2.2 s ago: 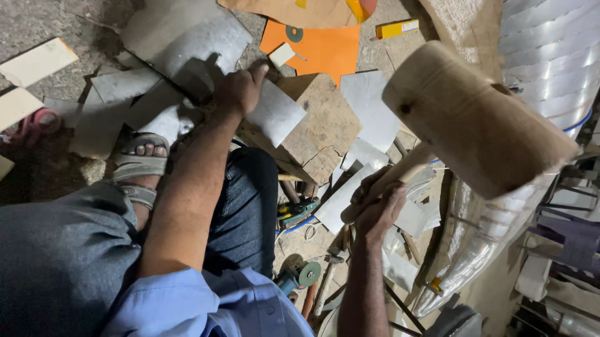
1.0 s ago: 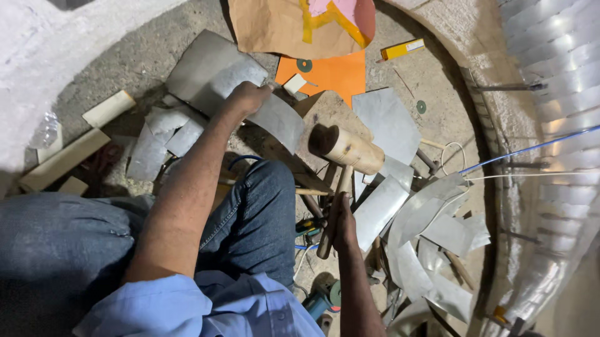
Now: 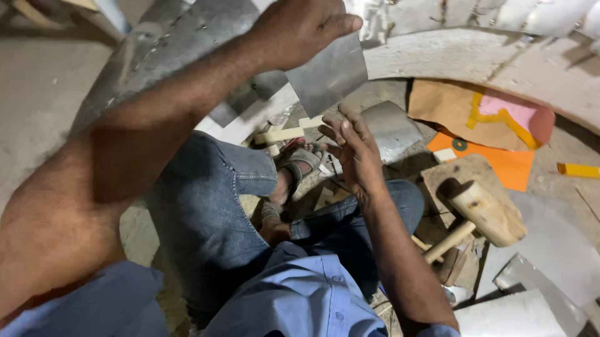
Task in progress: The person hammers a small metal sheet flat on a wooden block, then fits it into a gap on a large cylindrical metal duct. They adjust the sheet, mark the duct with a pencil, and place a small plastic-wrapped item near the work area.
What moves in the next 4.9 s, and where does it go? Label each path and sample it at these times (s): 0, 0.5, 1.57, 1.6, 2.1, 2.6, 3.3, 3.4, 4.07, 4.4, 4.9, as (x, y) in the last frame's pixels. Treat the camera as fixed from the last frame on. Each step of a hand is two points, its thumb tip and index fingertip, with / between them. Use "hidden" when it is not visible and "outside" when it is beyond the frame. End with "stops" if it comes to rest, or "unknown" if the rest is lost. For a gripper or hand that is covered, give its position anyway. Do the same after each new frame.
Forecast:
small curved metal sheet: (326, 70) (214, 118) (189, 131) (190, 131) (194, 130) (198, 132) (205, 129) (204, 127) (201, 132) (205, 139) (220, 148)
left hand: (351, 26)/(329, 36) (223, 88)/(212, 97) (159, 143)/(152, 126) (160, 142)/(153, 125) (168, 138)/(160, 124) (159, 134)/(157, 127) (167, 131)/(159, 127) (167, 131)/(160, 126) (167, 134)/(159, 131) (171, 139)/(158, 132) (175, 142)/(160, 136)
right hand: (349, 122)/(342, 106) (227, 135)/(227, 135) (205, 145)/(212, 148) (205, 145)/(212, 148) (212, 142)/(225, 142) (217, 143)/(228, 142) (221, 140)/(233, 138) (221, 138)/(237, 136) (218, 147)/(218, 148) (221, 150)/(223, 147) (225, 150)/(229, 145)

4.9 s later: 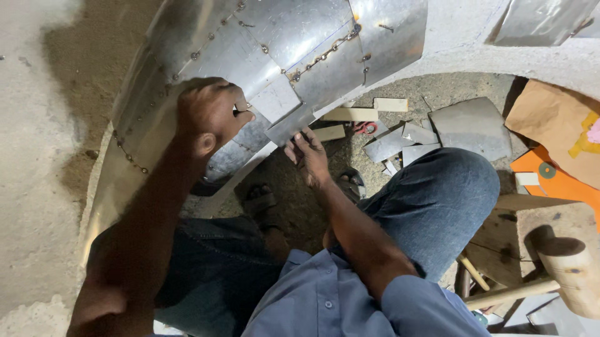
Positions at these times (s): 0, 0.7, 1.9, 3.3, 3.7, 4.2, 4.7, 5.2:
small curved metal sheet: (290, 124) (296, 133) (287, 129) (276, 112) (274, 110) (274, 108) (273, 107) (270, 105)
left hand: (252, 120)/(236, 109) (253, 121)/(235, 108) (254, 154)/(268, 122) (252, 138)/(269, 119) (249, 139)/(264, 118) (253, 138)/(269, 119) (251, 137)/(268, 119) (273, 165)/(271, 134)

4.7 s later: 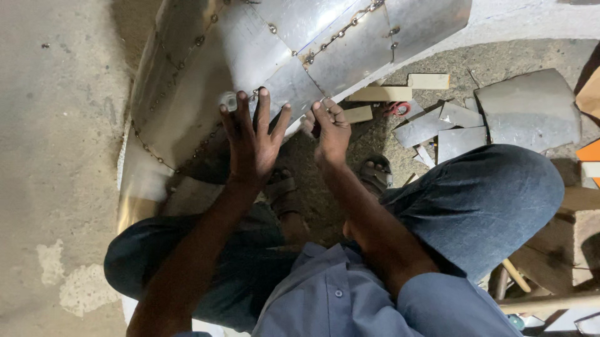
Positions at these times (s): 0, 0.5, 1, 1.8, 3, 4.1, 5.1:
left hand: (269, 122)/(285, 103) (292, 151)/(288, 120) (295, 128)/(302, 122) (300, 129)/(300, 121) (268, 136)/(288, 122) (273, 135)/(290, 127) (270, 136)/(278, 127)

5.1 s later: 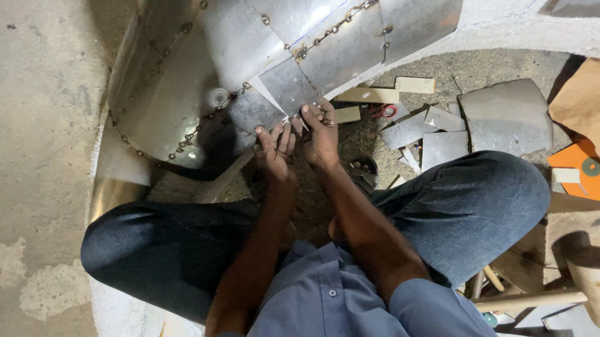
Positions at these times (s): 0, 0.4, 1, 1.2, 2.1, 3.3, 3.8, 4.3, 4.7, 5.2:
small curved metal sheet: (289, 87) (284, 84) (285, 85) (285, 85) (284, 83) (283, 88) (293, 104) (295, 103) (295, 100) (299, 98)
left hand: (257, 132)/(264, 123) (255, 134)/(266, 127) (256, 131)/(269, 122) (256, 134)/(264, 126) (255, 133)/(263, 124) (252, 133)/(268, 126) (254, 135)/(263, 126) (280, 131)/(268, 123) (299, 133)/(277, 117) (297, 126)/(285, 117)
right hand: (307, 106)/(317, 98) (306, 107)/(316, 95) (307, 105)/(316, 91) (306, 103)/(317, 91) (305, 104)/(314, 94) (315, 103)/(313, 104) (322, 105)/(322, 97) (323, 107)/(313, 102) (311, 106)/(306, 102) (308, 105)/(305, 101)

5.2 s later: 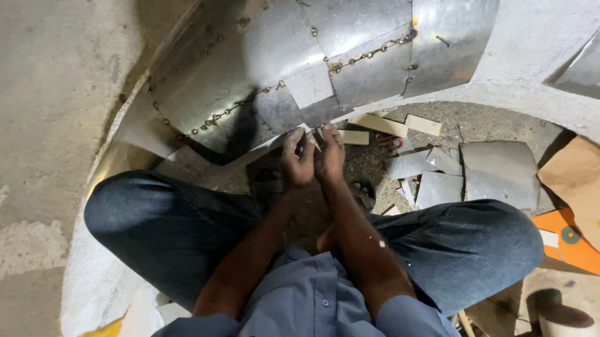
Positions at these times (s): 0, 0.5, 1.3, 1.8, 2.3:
small curved metal sheet: (319, 112) (321, 114) (340, 169) (327, 126) (323, 99)
short thin pencil-like stick: (316, 144) hidden hidden (327, 148) hidden
left hand: (312, 137)/(302, 127) (311, 137)/(304, 129) (337, 163)/(344, 155) (339, 92)/(336, 97) (289, 93)/(279, 70)
right hand: (326, 120)/(324, 116) (341, 118)/(358, 106) (356, 157)/(361, 135) (339, 132)/(338, 136) (334, 121)/(335, 116)

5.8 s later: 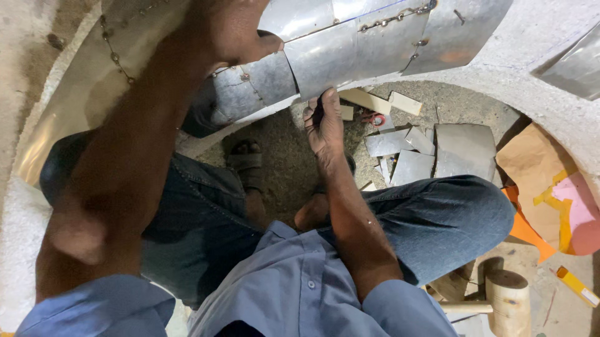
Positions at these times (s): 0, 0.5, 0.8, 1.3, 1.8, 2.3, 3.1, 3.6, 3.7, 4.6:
small curved metal sheet: (322, 61) (324, 60) (324, 59) (315, 81) (306, 101) (303, 98) (306, 88) (302, 81) (302, 81) (297, 65)
right hand: (332, 90)/(327, 88) (332, 89)/(328, 86) (332, 88)/(327, 87) (328, 100)/(323, 92) (322, 105)/(318, 96) (321, 101)/(317, 92) (324, 92)/(322, 88) (319, 92)/(315, 92) (320, 94)/(322, 92) (322, 91)/(334, 85)

